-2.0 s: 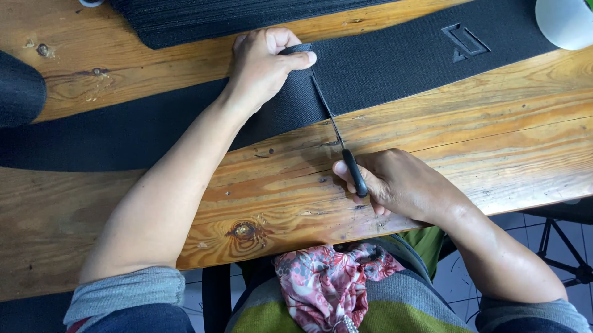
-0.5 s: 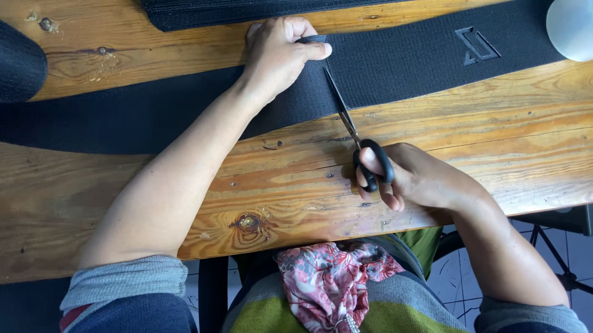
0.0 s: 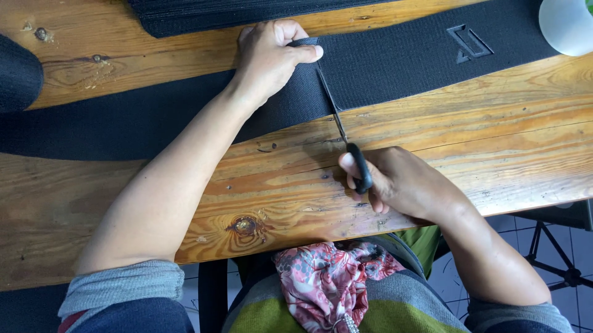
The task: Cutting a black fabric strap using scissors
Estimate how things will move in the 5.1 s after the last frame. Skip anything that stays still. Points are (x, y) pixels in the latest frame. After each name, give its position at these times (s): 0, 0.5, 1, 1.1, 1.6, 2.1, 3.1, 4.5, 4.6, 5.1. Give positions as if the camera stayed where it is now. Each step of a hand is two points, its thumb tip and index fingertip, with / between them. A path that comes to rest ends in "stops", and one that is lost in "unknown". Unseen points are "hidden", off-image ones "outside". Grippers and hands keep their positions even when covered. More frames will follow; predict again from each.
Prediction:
right hand: (344, 159)/(356, 192) (359, 151)/(358, 190) (359, 152)/(354, 187) (360, 153)/(353, 187) (360, 155)/(355, 189) (362, 158)/(358, 192) (362, 158)/(357, 192) (358, 158)/(354, 189) (358, 157)/(355, 189) (356, 148)/(350, 185)

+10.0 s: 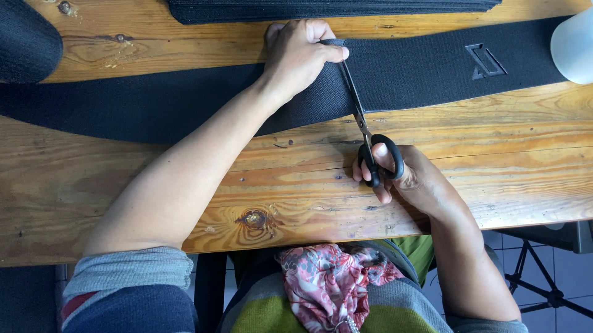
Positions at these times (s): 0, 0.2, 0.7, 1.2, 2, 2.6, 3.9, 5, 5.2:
black-handled scissors: (365, 131) (365, 132) (369, 118) (363, 112) stops
long black fabric strap: (320, 95) (319, 96) (322, 87) (317, 86) (316, 86) (319, 80) (319, 83) (321, 88) (321, 89)
left hand: (350, 53)/(331, 59) (350, 53)/(331, 59) (349, 41)/(331, 49) (345, 41)/(330, 48) (347, 39)/(330, 47) (350, 29)/(336, 40) (346, 32)/(336, 42) stops
right hand: (378, 146)/(367, 180) (378, 146)/(368, 181) (385, 131)/(368, 164) (384, 125)/(370, 162) (378, 133)/(362, 166) (364, 132)/(359, 164) (364, 129)/(358, 165) (374, 123)/(363, 161) (373, 125)/(363, 161)

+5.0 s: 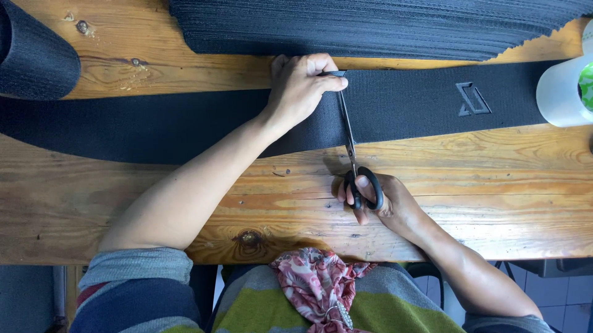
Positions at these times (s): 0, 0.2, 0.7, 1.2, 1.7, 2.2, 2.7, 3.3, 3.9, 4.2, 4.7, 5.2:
long black fabric strap: (320, 127) (320, 127) (320, 126) (319, 124) (316, 118) stops
left hand: (347, 82)/(333, 90) (347, 81)/(334, 89) (347, 80)/(333, 89) (348, 81)/(335, 89) (349, 87)/(342, 83) (349, 88)/(350, 78) (348, 86)/(349, 77) stops
right hand: (362, 176)/(350, 202) (361, 178)/(350, 202) (362, 175)/(350, 200) (360, 176)/(346, 200) (360, 175)/(348, 199) (361, 174)/(350, 199) (360, 172)/(350, 199) (361, 172)/(350, 200) (358, 170)/(348, 198) (358, 165)/(347, 196) stops

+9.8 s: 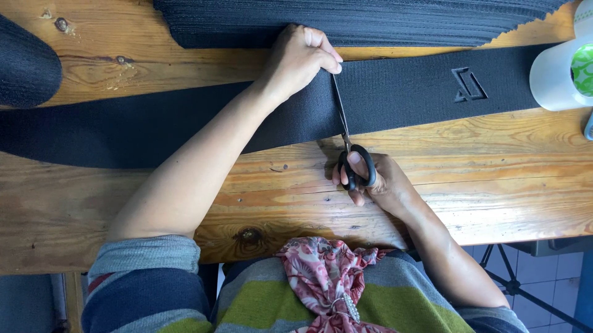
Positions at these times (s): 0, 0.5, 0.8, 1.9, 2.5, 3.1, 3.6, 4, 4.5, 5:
left hand: (338, 69)/(339, 65) (340, 69)/(340, 67) (341, 70)/(339, 67) (327, 67)/(304, 85) (329, 64)/(317, 82) (329, 63)/(317, 81) (329, 64)/(323, 76) (329, 64)/(321, 79) (330, 64)/(318, 82) (330, 64)/(317, 83)

